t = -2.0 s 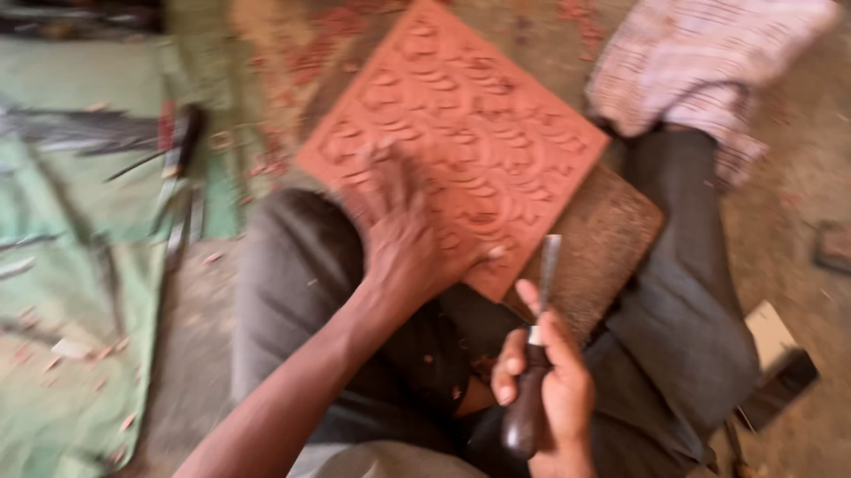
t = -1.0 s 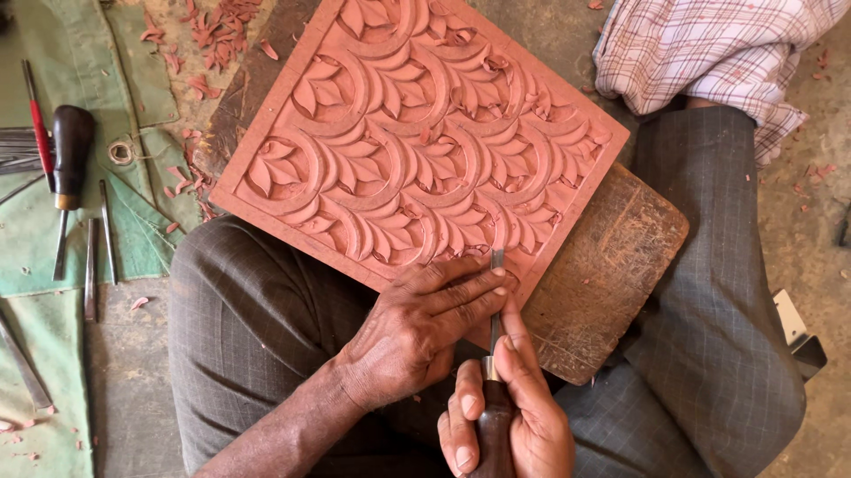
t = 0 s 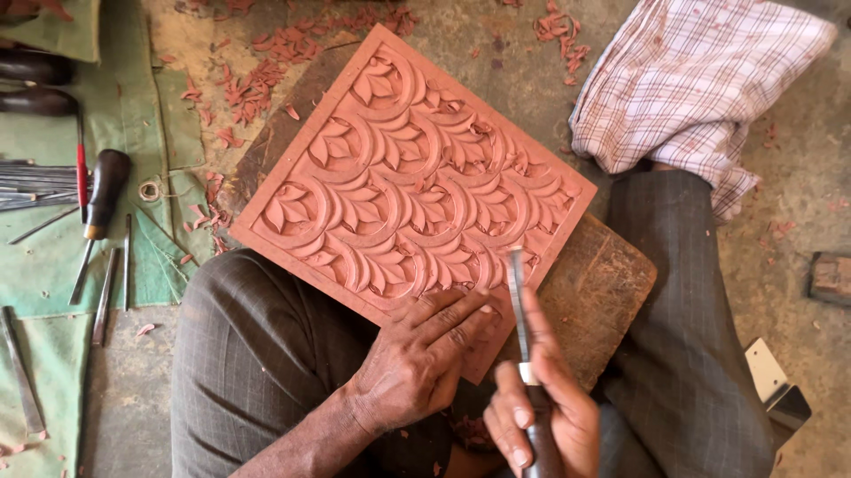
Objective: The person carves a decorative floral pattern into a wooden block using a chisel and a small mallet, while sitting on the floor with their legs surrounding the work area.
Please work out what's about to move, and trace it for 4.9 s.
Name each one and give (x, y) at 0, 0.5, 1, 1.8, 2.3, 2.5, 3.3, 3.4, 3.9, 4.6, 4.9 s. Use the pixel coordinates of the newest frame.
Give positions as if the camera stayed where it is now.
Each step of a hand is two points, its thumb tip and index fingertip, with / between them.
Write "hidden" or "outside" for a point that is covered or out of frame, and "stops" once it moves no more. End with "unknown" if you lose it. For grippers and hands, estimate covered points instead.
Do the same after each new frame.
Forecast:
chisel with dark wooden handle: (529, 374) (637, 301) (640, 340) (644, 265) (604, 259) (611, 273) (497, 424) (490, 426) (582, 384) (558, 388) (576, 385)
reddish carved floral wooden block: (414, 197) (414, 197) (414, 197) (414, 197) (383, 223) (401, 207) (506, 185) (506, 183) (523, 206) (520, 199) (520, 199)
worn brown low wooden work stool: (592, 292) (592, 292) (592, 292) (592, 292) (527, 356) (523, 363) (405, 350) (401, 345) (396, 358) stops
left hand: (458, 352)/(490, 306) (413, 396)/(421, 378) outside (302, 331)/(205, 277) (419, 351)/(376, 293) (414, 330)/(376, 272) (438, 138)/(439, 142) (438, 137)/(439, 142) (397, 265)/(353, 218) (485, 313)/(339, 219) (497, 307)/(342, 215)
right hand: (548, 356)/(523, 288) (606, 298)/(623, 257) (603, 341)/(614, 315) (617, 270)/(614, 250) (589, 258)/(585, 252) (592, 273)/(587, 269) (476, 417)/(472, 418) (469, 424)/(468, 427) (574, 378)/(562, 339) (540, 372)/(527, 315) (540, 353)/(505, 311)

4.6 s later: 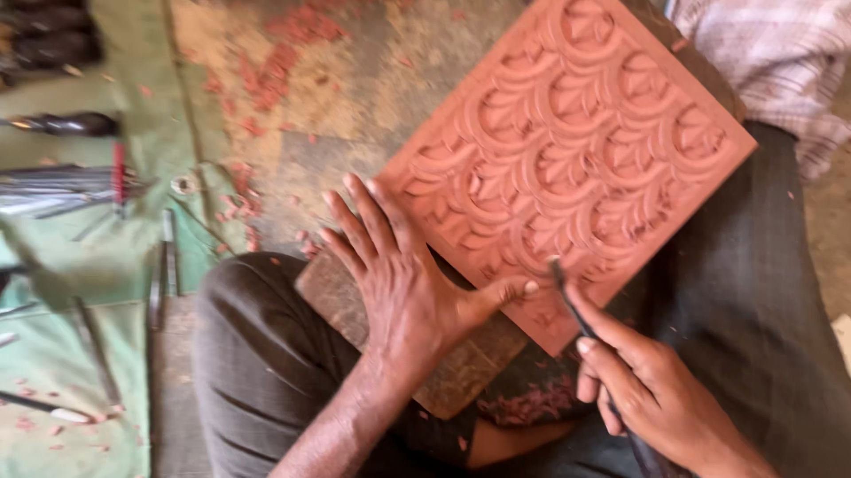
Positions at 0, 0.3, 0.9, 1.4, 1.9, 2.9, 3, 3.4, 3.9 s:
chisel with dark wooden handle: (605, 372) (626, 370) (630, 357) (587, 353) (635, 351) (617, 371) (620, 366) (597, 366) (573, 341)
left hand: (521, 288)/(365, 188) (534, 282)/(368, 184) (530, 277)/(371, 184) (527, 284)/(367, 185) (526, 277)/(371, 181) (523, 274)/(369, 185) (523, 274)/(369, 186) (516, 267)/(373, 182) (493, 242)/(366, 180)
right hand: (585, 354)/(572, 292) (585, 333)/(547, 287) (588, 321)/(548, 284) (571, 297)/(560, 235) (586, 313)/(543, 277) (573, 328)/(534, 282) (577, 325)/(537, 280) (561, 326)/(526, 281) (573, 285)/(580, 221)

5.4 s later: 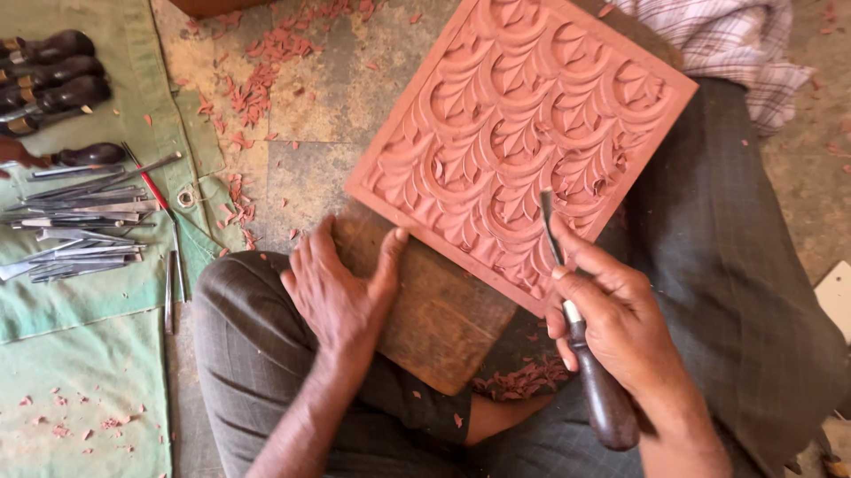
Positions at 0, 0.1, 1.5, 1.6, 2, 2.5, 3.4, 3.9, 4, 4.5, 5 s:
chisel with dark wooden handle: (574, 319) (577, 321) (603, 308) (585, 318) (589, 264) (626, 317) (552, 291) (605, 335) (605, 337) (618, 318) (543, 319)
reddish carved floral wooden block: (521, 135) (525, 132) (534, 128) stops
worn brown low wooden work stool: (425, 308) (436, 313) (486, 332) (486, 332) (486, 332) (486, 332) (480, 330) (504, 340) (504, 341) (504, 341) (488, 334)
left hand: (405, 237)/(326, 217) (412, 246)/(332, 228) (527, 230)/(393, 183) (524, 230)/(392, 185) (486, 216)/(395, 183) (536, 237)/(393, 182) (488, 210)/(396, 181) (517, 240)/(407, 200) (544, 251)/(400, 198) (541, 240)/(409, 185) (515, 223)/(410, 186)
right hand: (554, 274)/(547, 217) (556, 281)/(546, 222) (565, 274)/(530, 240) (556, 282)/(527, 241) (582, 217)/(571, 169) (584, 282)/(547, 249) (539, 241)/(536, 196) (578, 290)/(556, 247) (577, 294)/(548, 260) (578, 279)/(542, 251) (529, 276)/(521, 229)

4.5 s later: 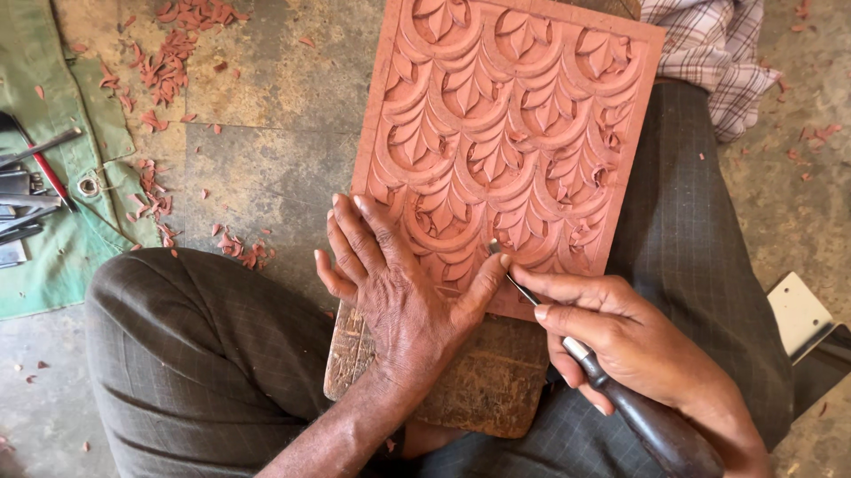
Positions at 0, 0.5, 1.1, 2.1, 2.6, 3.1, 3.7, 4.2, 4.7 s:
chisel with dark wooden handle: (582, 355) (504, 353) (555, 365) (499, 351) (490, 340) (546, 349) (480, 332) (540, 349) (524, 343)
worn brown low wooden work stool: (459, 372) (444, 370) (439, 377) stops
left hand: (504, 265)/(356, 199) (476, 246)/(357, 200) (507, 269)/(356, 192) (492, 242)/(354, 190) (496, 236)/(349, 187) (500, 248)/(355, 183) (491, 235)/(346, 185) (508, 266)/(339, 165) (496, 250)/(343, 165)
right hand: (543, 312)/(505, 274) (490, 307)/(483, 248) (529, 321)/(505, 268) (492, 293)/(489, 247) (488, 285)/(489, 235) (522, 301)/(505, 253) (481, 274)/(489, 224) (528, 303)/(508, 251) (513, 292)/(503, 243)

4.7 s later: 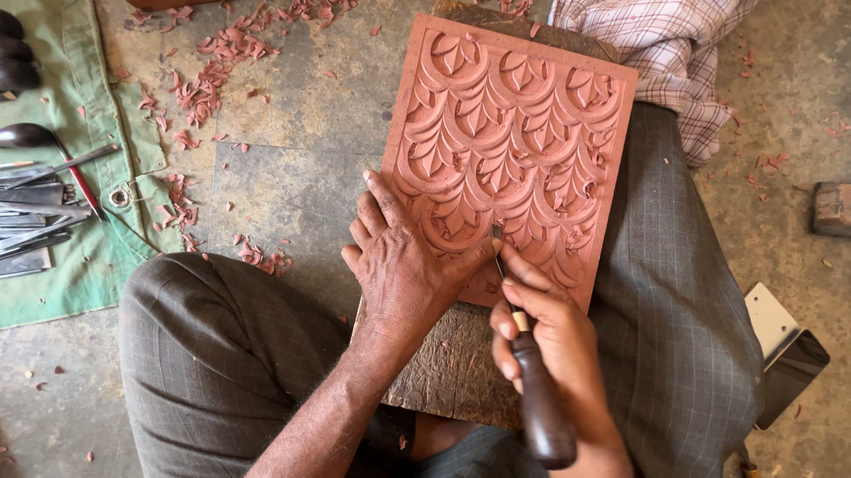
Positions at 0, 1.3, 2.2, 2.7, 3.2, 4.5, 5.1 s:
chisel with dark wooden handle: (523, 332) (500, 317) (536, 329) (520, 324) (493, 303) (476, 323) (501, 341)
left hand: (496, 248)/(363, 175) (487, 237)/(360, 178) (471, 245)/(363, 179) (495, 245)/(363, 179) (466, 224)/(359, 184) (486, 247)/(364, 188) (495, 259)/(363, 186)
right hand: (512, 285)/(500, 246) (499, 263)/(495, 232) (550, 272)/(555, 224) (512, 278)/(495, 241) (496, 243)/(494, 233) (489, 268)/(498, 236) (498, 284)/(494, 247)

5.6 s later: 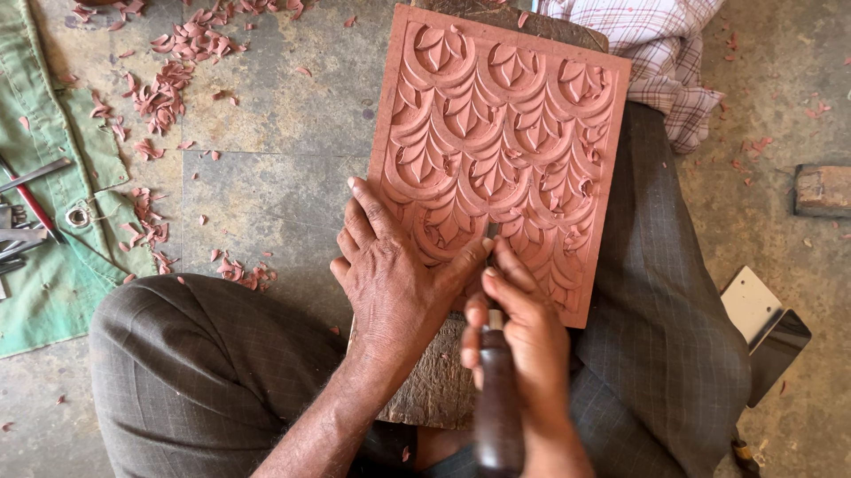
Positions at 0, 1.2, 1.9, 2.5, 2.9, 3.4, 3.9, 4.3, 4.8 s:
chisel with dark wooden handle: (493, 335) (550, 351) (543, 334) (509, 339) (506, 339) (511, 335) (511, 336) (494, 329) (508, 331)
left hand: (486, 247)/(350, 187) (492, 321)/(511, 285) (483, 322)/(506, 263) (479, 321)/(492, 260) (474, 301)/(493, 255) (473, 309)/(493, 255) (468, 304)/(492, 261) (476, 299)/(484, 251) (462, 300)/(486, 257)
right hand: (499, 276)/(496, 240) (533, 311)/(512, 261) (523, 295)/(494, 255) (500, 284)/(483, 244) (500, 286)/(487, 240) (505, 279)/(491, 235) (505, 283)/(491, 241) (494, 269)/(482, 230) (499, 275)/(487, 231)

